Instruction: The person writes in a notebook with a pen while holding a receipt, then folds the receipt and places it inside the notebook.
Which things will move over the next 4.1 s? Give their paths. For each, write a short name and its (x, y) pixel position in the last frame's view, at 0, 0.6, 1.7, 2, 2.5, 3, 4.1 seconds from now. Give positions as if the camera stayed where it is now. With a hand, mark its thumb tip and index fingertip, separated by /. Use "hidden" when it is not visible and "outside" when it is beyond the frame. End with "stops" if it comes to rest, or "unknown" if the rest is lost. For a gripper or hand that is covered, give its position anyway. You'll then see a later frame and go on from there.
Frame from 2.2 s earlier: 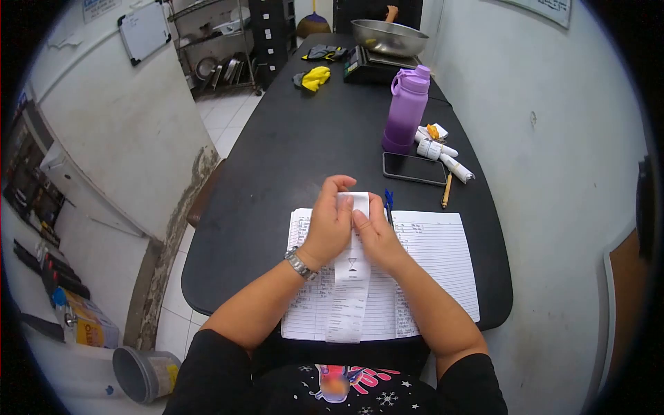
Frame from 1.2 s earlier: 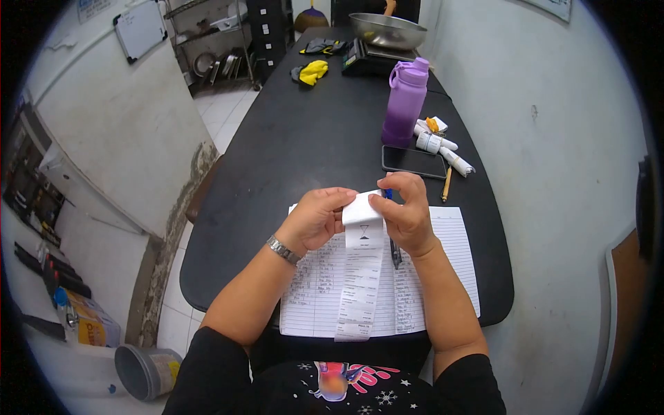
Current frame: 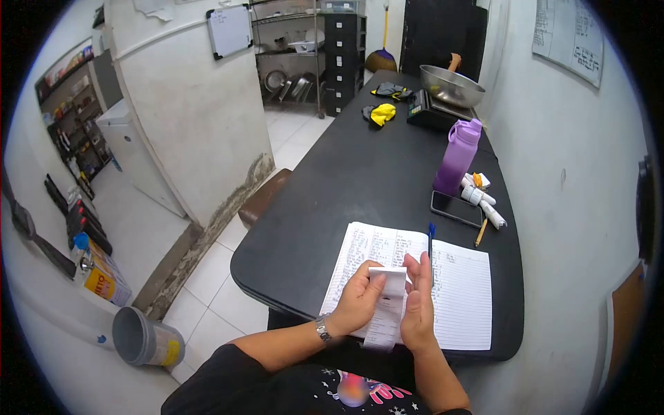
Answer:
long white paper receipt: (388, 296) (386, 303) (390, 305) (388, 311) (383, 306) (391, 308) (394, 312)
left hand: (384, 277)/(389, 273) (387, 290)/(388, 285) (385, 289)/(387, 281) (379, 282)/(388, 279) (381, 287)/(379, 271) (386, 291)/(388, 293) (382, 283)/(390, 287)
right hand: (402, 296)/(412, 257) (392, 309)/(397, 302) (403, 302)/(403, 297) (404, 311)/(405, 305) (392, 305)/(397, 297) (406, 307)/(406, 299) (412, 311)/(406, 303)

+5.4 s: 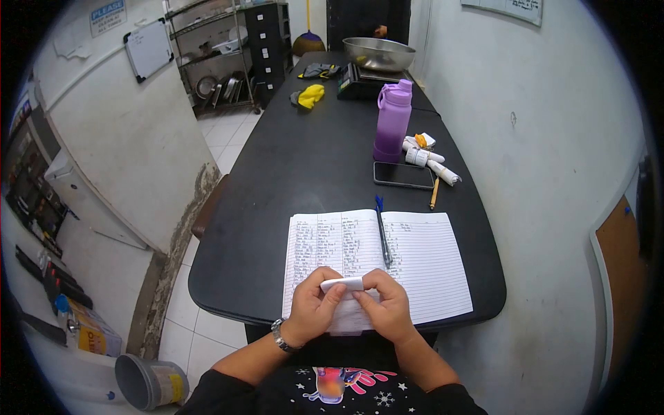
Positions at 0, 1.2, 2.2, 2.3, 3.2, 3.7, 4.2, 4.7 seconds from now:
left hand: (344, 287)/(343, 284) (334, 277)/(340, 264) (344, 281)/(350, 280) (340, 279)/(349, 283) (345, 282)/(342, 262) (342, 278)/(346, 262) (334, 275)/(335, 258) (340, 276)/(338, 252)
right hand: (358, 294)/(358, 287) (367, 291)/(365, 286) (363, 290)/(363, 284) (367, 291)/(367, 283) (359, 292)/(358, 283) (371, 294)/(365, 283) (357, 288)/(360, 273) (374, 288)/(369, 278)

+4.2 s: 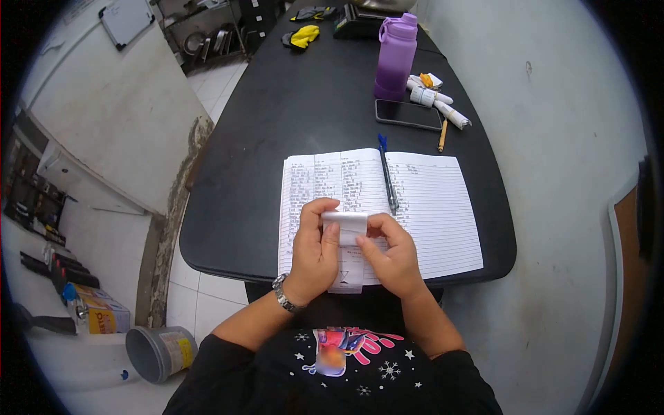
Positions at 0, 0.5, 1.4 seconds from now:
right hand: (360, 239)/(363, 221) (379, 239)/(374, 227) (379, 242)/(372, 238)

